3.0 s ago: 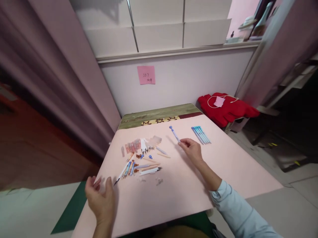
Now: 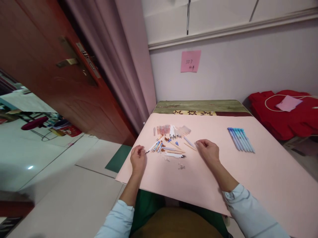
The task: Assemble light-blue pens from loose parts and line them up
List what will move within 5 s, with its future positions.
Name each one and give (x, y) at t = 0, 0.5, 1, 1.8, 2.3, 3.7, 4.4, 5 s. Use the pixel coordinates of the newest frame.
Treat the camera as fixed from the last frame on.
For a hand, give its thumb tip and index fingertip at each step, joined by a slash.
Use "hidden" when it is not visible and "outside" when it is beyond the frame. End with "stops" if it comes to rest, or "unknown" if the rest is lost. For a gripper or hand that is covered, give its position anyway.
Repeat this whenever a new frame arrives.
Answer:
left hand: (143, 150)/(143, 148) (144, 148)/(144, 148) (144, 147)/(144, 146) (144, 149)/(144, 148) (147, 147)/(147, 146) (150, 147)/(152, 144) stops
right hand: (198, 143)/(198, 144) (191, 144)/(192, 144) (191, 145)/(191, 145) (192, 146)/(191, 145) (194, 145)/(193, 146) (198, 142)/(197, 141) (165, 151)/(168, 146) (157, 152)/(161, 143)

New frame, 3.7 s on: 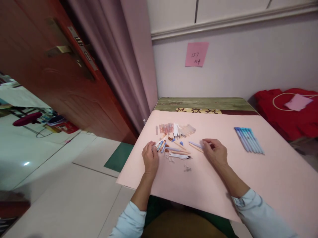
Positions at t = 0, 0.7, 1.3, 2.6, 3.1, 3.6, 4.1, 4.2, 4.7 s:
light-blue upper pen barrel with blue clicker: hidden hidden hidden (183, 159) (166, 148) (158, 148) (159, 148) (160, 148) (160, 145)
left hand: (154, 147)/(156, 143) (153, 149)/(154, 141) (153, 149)/(154, 142) (180, 155)/(185, 158) (167, 149)/(169, 147) (158, 148)/(160, 147) (159, 148)/(161, 147) (160, 149)/(162, 147) (161, 145)/(163, 144)
right hand: (206, 142)/(204, 141) (170, 152)/(173, 146) (161, 152)/(165, 143) (182, 167)/(185, 151) (208, 150)/(206, 145) (194, 166)/(193, 167) (189, 164)/(190, 163) (190, 162)/(190, 161) (183, 158)/(183, 159)

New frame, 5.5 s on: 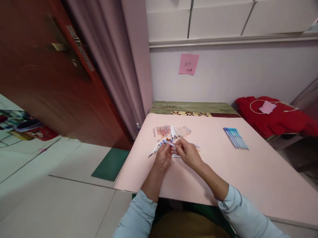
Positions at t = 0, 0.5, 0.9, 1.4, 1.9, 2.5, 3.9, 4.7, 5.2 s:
light-blue upper pen barrel with blue clicker: (168, 143) (169, 144) (163, 141) (163, 141) (163, 141) (163, 141) (171, 145) (177, 149) (174, 146)
small metal spring: hidden hidden hidden hidden hidden hidden (178, 147) (183, 151) (183, 147)
left hand: (170, 144)/(170, 143) (171, 145)/(170, 145) (162, 143)/(163, 139) (161, 143)/(164, 140) (161, 143)/(164, 141) (162, 142)/(164, 141) (173, 146)/(174, 146) (181, 152)/(179, 149) (177, 147)/(177, 147)
right hand: (177, 147)/(176, 148) (172, 147)/(176, 148) (188, 150)/(190, 153) (191, 164)/(190, 164) (190, 158)/(189, 160) (174, 161)/(176, 161) (178, 150)/(178, 150) (186, 148)/(186, 150) (188, 148)/(187, 150)

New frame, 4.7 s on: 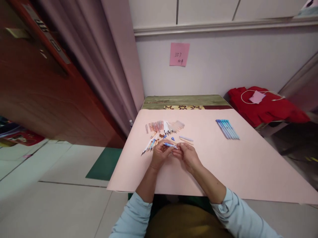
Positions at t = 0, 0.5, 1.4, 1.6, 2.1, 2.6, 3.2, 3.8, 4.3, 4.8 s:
small metal spring: (176, 147) (175, 143) (173, 135) (173, 137) (174, 140) (175, 142) (174, 143) (187, 149) (181, 151) (180, 150)
left hand: (174, 148)/(172, 145) (170, 143)/(170, 144) (161, 143)/(164, 145) (163, 144)/(165, 147) (165, 145)/(168, 145) (168, 146)/(169, 145) (166, 146)/(168, 144) (167, 146)/(169, 145) (172, 149)/(174, 148) (170, 147)/(171, 147)
right hand: (179, 143)/(178, 145) (181, 143)/(180, 145) (176, 138)/(172, 137) (175, 138)/(172, 138) (175, 140)/(174, 141) (178, 143)/(173, 141) (178, 143)/(174, 141) (190, 150)/(189, 150) (183, 151)/(183, 153) (185, 152)/(184, 152)

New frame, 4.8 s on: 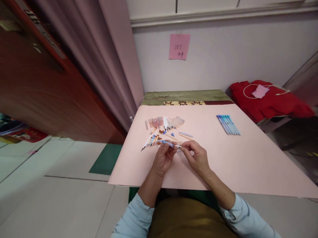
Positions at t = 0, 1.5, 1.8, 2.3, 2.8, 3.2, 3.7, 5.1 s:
light-blue lower pen barrel: (186, 134) (186, 134) (186, 134) (188, 134) (188, 133) (187, 134) (191, 129) (179, 139)
light-blue upper pen barrel with blue clicker: (168, 143) (170, 144) (176, 147) (164, 141) (166, 141) (168, 142) (167, 142) (166, 142)
small metal spring: (179, 146) (190, 146) (190, 146) hidden hidden hidden hidden hidden
left hand: (169, 143)/(170, 143) (170, 143)/(172, 143) (178, 147)/(180, 148) (164, 142)/(166, 141) (167, 142)/(169, 141) (168, 141)/(170, 142) (166, 142)/(168, 141) (167, 142)/(168, 140)
right hand: (184, 148)/(182, 148) (196, 148)/(195, 149) (194, 149)/(193, 148) (196, 137)/(194, 139) (195, 134)/(194, 135) (192, 135)/(191, 136) (196, 133)/(195, 133) (185, 143)/(184, 145)

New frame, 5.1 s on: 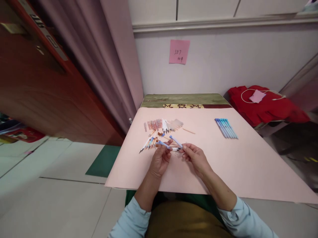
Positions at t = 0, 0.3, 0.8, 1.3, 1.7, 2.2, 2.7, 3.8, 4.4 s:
light-blue lower pen barrel: (176, 142) (171, 148) (168, 148) (169, 149) (172, 152) (173, 153) (174, 154) (172, 149) (185, 151)
white ink refill: hidden hidden hidden (173, 145) (178, 126) (174, 129) (173, 134) (168, 139) (177, 144)
left hand: (165, 145)/(166, 143) (165, 145)/(167, 143) (162, 144)/(165, 143) (163, 145)/(166, 144) (167, 146)/(171, 146) (168, 146)/(172, 146) (170, 149)/(174, 148) (166, 146)/(171, 144) (165, 145)/(165, 143)
right hand: (183, 146)/(182, 148) (176, 149)/(174, 152) (173, 149)/(174, 150) (179, 144)/(179, 144) (175, 128)/(175, 131) (171, 130)/(173, 133) (171, 136)/(173, 139) (175, 154)/(177, 154) (187, 155)/(187, 153)

